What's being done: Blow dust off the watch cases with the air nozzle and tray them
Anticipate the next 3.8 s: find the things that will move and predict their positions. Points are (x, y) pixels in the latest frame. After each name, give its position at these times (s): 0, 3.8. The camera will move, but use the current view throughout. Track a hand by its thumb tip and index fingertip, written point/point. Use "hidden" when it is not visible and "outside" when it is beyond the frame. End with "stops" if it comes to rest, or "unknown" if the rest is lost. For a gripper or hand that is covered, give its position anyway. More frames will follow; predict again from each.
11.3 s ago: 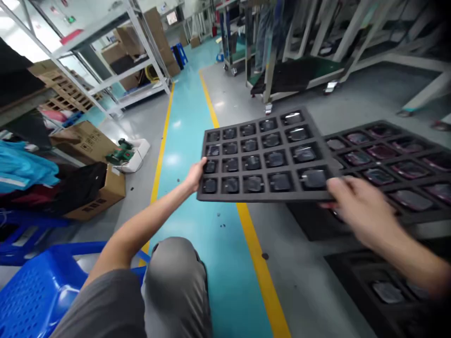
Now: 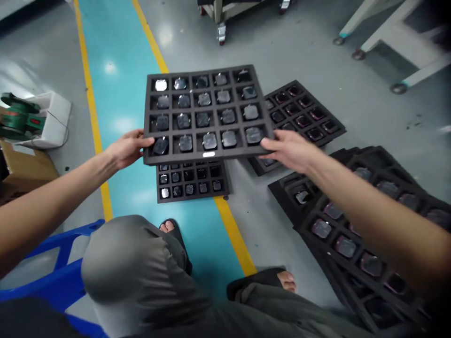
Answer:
black foam tray of dark watch cases with white label: (204, 113) (252, 184)
black foam tray of pink watch cases: (296, 120) outside
left hand: (158, 142)/(156, 135) outside

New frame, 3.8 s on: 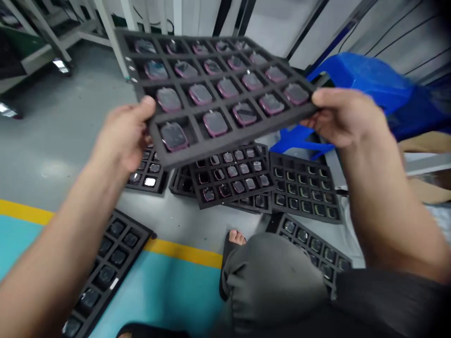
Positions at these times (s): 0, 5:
right hand: (307, 104)/(292, 103) (144, 132)/(160, 137)

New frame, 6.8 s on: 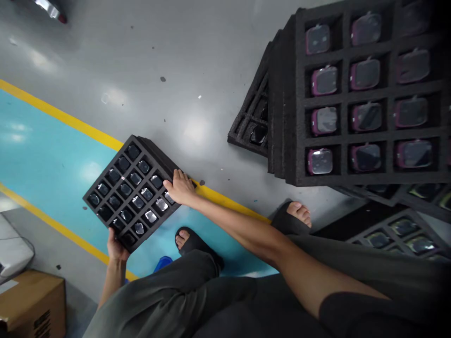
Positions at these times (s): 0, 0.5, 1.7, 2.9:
black foam trays of dark watch cases with a small sticker: (131, 194) (115, 195) (168, 163) (168, 163)
stack of black foam trays of pink watch cases: (377, 99) (377, 99) (377, 99) (383, 67)
left hand: (114, 222)/(126, 220) (113, 227)/(126, 221) (236, 16)/(217, 30) (317, 55)/(315, 68)
right hand: (165, 180)/(175, 170) (136, 205)/(142, 182) outside outside

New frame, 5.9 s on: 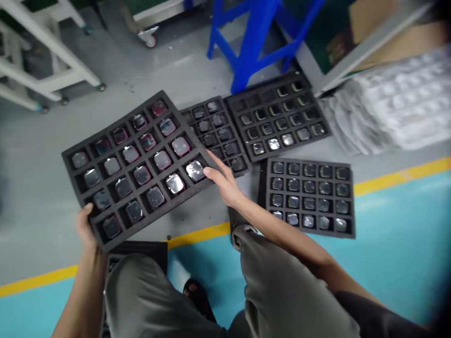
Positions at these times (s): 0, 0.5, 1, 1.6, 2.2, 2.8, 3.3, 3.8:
stack of black foam trays of pink watch cases: (137, 169) (52, 294) outside outside (108, 326) outside (119, 321) (127, 325)
left hand: (90, 206)/(96, 199) outside unknown
right hand: (203, 171)/(202, 152) (118, 249)/(115, 221) (139, 301)/(130, 273) outside/(105, 303) (142, 289)/(131, 269) (120, 333)/(98, 306) (143, 287)/(136, 268) (144, 280)/(145, 259)

